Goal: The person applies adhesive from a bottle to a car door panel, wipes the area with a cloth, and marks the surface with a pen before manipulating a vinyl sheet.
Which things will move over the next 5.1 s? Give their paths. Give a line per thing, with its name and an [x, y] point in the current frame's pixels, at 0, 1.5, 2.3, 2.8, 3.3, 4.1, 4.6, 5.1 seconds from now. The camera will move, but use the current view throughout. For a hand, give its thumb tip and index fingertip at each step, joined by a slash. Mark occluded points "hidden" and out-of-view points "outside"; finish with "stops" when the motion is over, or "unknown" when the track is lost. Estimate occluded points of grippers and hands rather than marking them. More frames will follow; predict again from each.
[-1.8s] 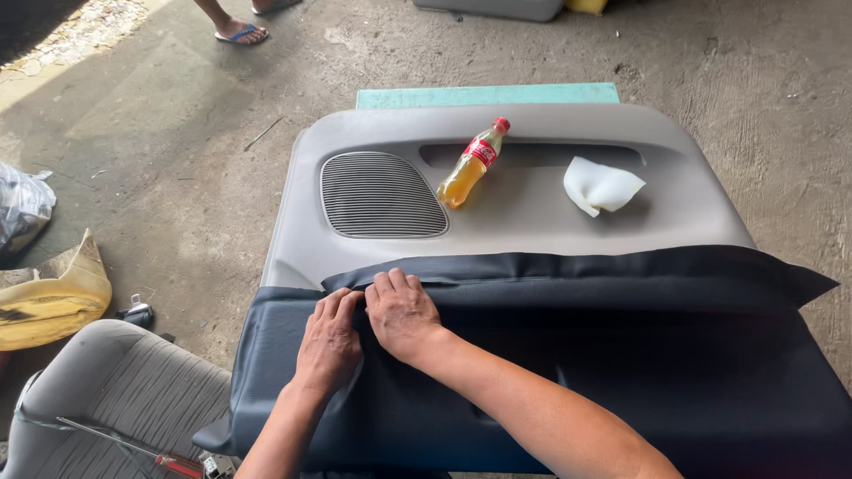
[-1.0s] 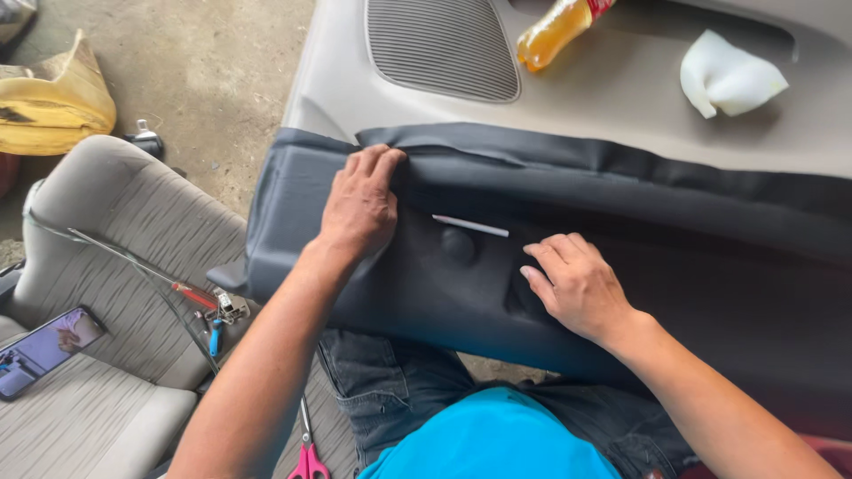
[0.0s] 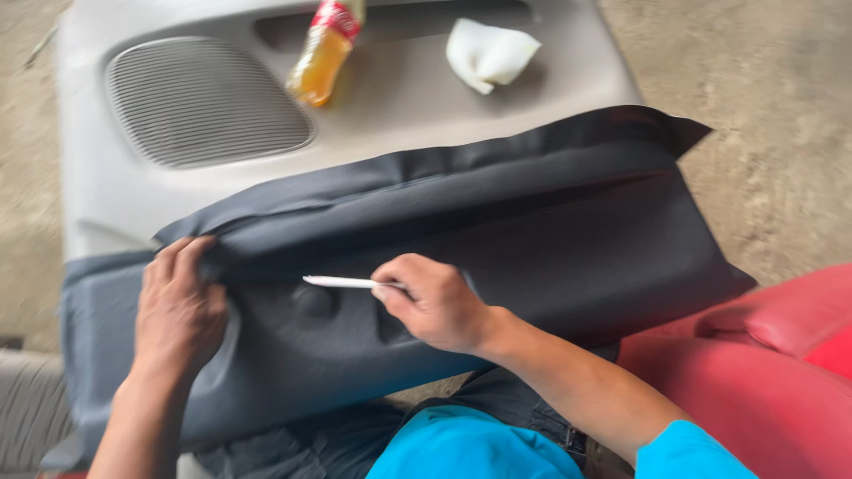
white marking pen: [354, 282] [251, 207] [194, 225] [242, 212] [256, 206] [179, 241] [174, 247] [168, 238]
black vinyl sheet: [399, 266] [386, 281] [311, 298] [318, 294] [316, 294] [304, 307] [299, 314] [316, 304]
left hand: [212, 288]/[208, 238] [197, 289]/[196, 239] [192, 292]/[180, 250] [194, 290]/[183, 246] [188, 292]/[181, 248] [172, 292]/[167, 262] [164, 293]/[149, 257] [179, 294]/[172, 258]
right hand: [381, 290]/[384, 287] [237, 216]/[247, 213] [184, 243]/[199, 237] [231, 228]/[242, 223] [249, 220]/[260, 217] [168, 261]/[171, 248] [166, 267]/[169, 256] [150, 253]/[156, 244]

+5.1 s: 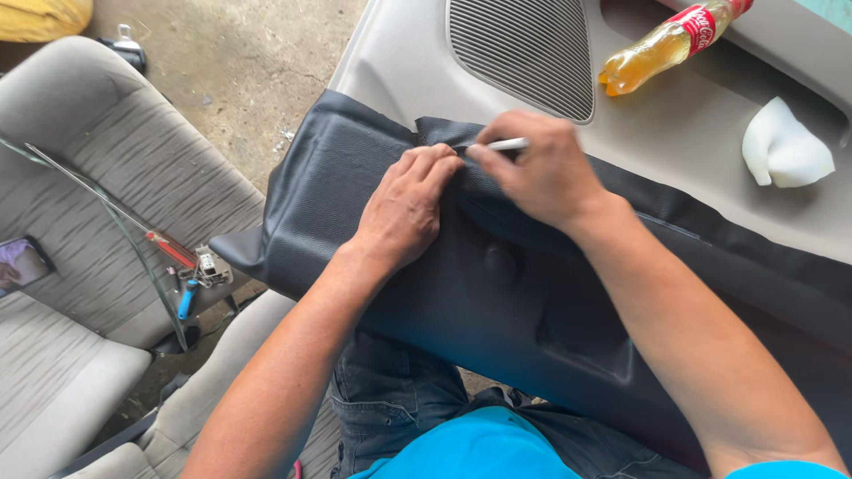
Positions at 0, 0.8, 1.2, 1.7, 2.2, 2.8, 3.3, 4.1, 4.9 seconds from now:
white marking pen: [497, 146] [686, 377] [681, 368] [678, 366] [673, 363] [669, 358] [676, 368] [676, 389] [676, 385]
black vinyl sheet: [552, 279] [598, 302] [605, 297] [601, 296] [596, 295] [585, 290] [580, 286] [575, 294] [554, 284]
left hand: [433, 189]/[457, 157] [433, 200]/[467, 147] [435, 215]/[453, 168] [482, 197]/[476, 149] [422, 170]/[471, 145] [468, 170]/[460, 145] [461, 132]/[445, 115] [479, 208]/[430, 152] [435, 143]/[376, 102]
right hand: [471, 148]/[480, 143] [674, 361]/[672, 364] [666, 354]/[660, 358] [664, 354]/[659, 355] [658, 348]/[655, 349] [654, 345]/[650, 347] [662, 356]/[658, 359] [661, 374]/[656, 376] [662, 372]/[656, 373]

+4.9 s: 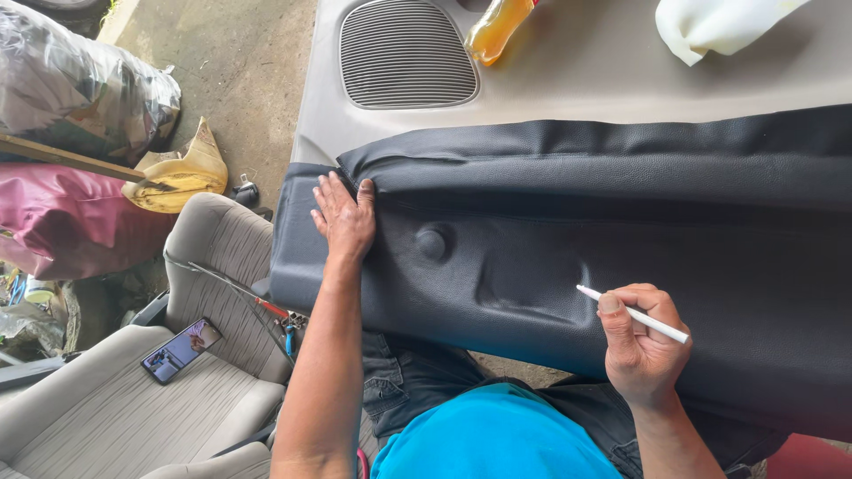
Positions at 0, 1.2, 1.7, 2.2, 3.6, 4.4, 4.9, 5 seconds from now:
white marking pen: [634, 314] [631, 305] [635, 307] [635, 305] [642, 297] [624, 290] stops
black vinyl sheet: [559, 253] [555, 251] [557, 250] [562, 250] [564, 246] [512, 251] stops
left hand: [368, 182]/[328, 175] [381, 191]/[320, 168] [370, 174]/[317, 164] [358, 172]/[317, 164] [346, 187]/[322, 174] [362, 237]/[342, 220] [364, 235]/[353, 207] [362, 226]/[350, 195]
right hand: [607, 303]/[609, 306] [605, 297]/[609, 301] [610, 297]/[612, 300] [610, 295]/[614, 299] [616, 288]/[620, 293] [606, 272]/[609, 281] stops

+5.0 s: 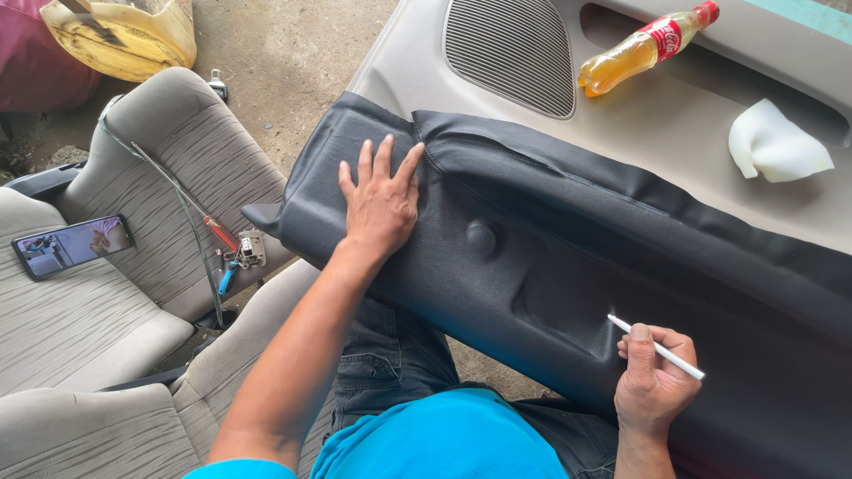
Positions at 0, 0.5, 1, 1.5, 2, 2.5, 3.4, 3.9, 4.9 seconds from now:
white marking pen: [656, 346] [658, 348] [609, 325] [564, 290] hidden hidden hidden hidden hidden
black vinyl sheet: [566, 274] [568, 275] [576, 284] [537, 257] [459, 212] [422, 202] [417, 189] [420, 190] [413, 185]
left hand: [414, 183]/[417, 145] [401, 170]/[427, 135] [438, 144]/[440, 99] [414, 152]/[416, 146] [405, 155]/[408, 135] [405, 166]/[414, 137] [408, 170]/[416, 143] stops
right hand: [641, 327]/[638, 336] [642, 330]/[639, 338] [593, 324]/[589, 308] [576, 333]/[573, 270] [445, 157]/[438, 126] [445, 158]/[438, 141] [440, 165]/[434, 150] [456, 161]/[443, 138] [438, 162]/[434, 150]

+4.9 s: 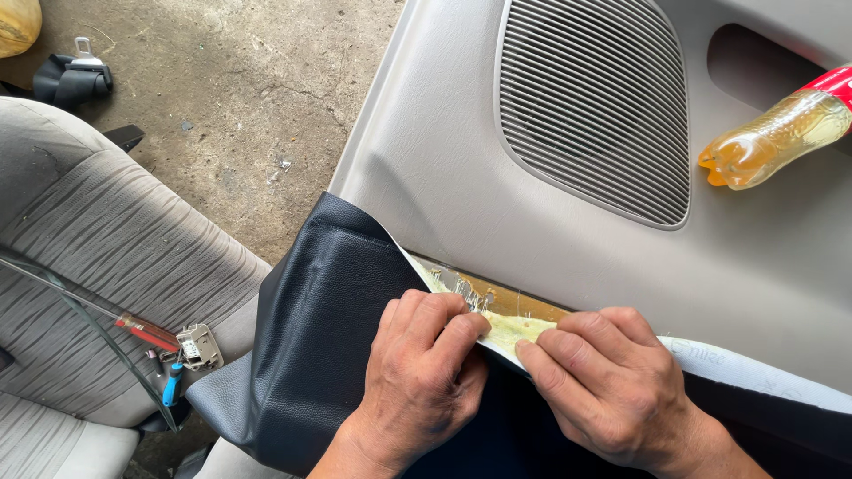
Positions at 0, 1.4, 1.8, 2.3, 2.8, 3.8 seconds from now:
left hand: [477, 355]/[481, 325] [494, 386]/[490, 355] [488, 394]/[486, 361] [487, 394]/[486, 366] [484, 382]/[493, 355] [483, 381]/[481, 365]
right hand: [531, 361]/[526, 343] [542, 392]/[549, 377] [544, 369]/[547, 357] [546, 393]/[535, 378] [546, 395]/[536, 373] [547, 385]/[532, 376]

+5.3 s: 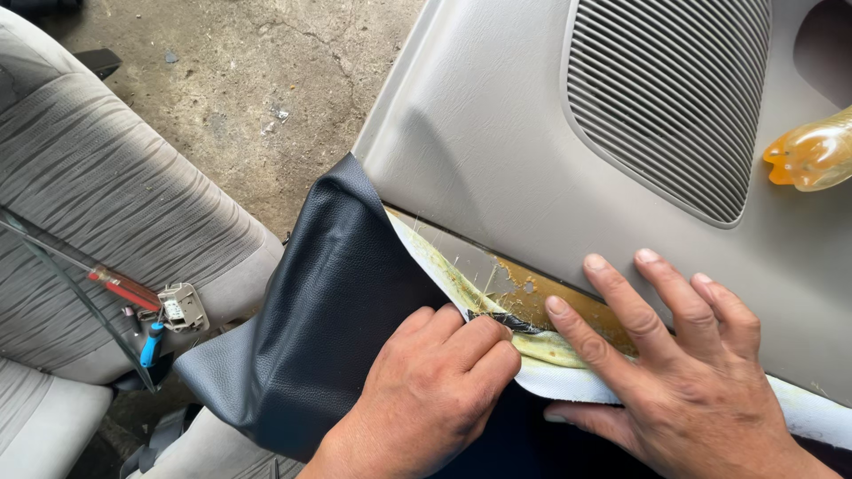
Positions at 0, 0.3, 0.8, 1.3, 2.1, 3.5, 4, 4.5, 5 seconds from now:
black vinyl sheet: [532, 439] [531, 443] [536, 443] [535, 441] [537, 440] [554, 445] [526, 411] outside [596, 462]
Coca-Cola bottle of amber adhesive: [819, 150] [819, 150] [819, 150] [819, 150] [819, 150] [819, 150] [819, 150] [819, 150] outside
left hand: [504, 375]/[501, 368] [506, 376]/[502, 367] [503, 376]/[504, 365] [502, 375]/[504, 365] [503, 374]/[502, 364] [524, 303]/[527, 275] [507, 275]/[511, 253] [460, 369]/[486, 352] [496, 351]/[516, 336]
right hand: [559, 422]/[561, 309] [574, 435]/[584, 326] [573, 421]/[582, 325] [573, 416]/[580, 323] [577, 409]/[573, 314] [572, 334]/[598, 325] [560, 300]/[586, 305] [607, 397]/[609, 366] outside

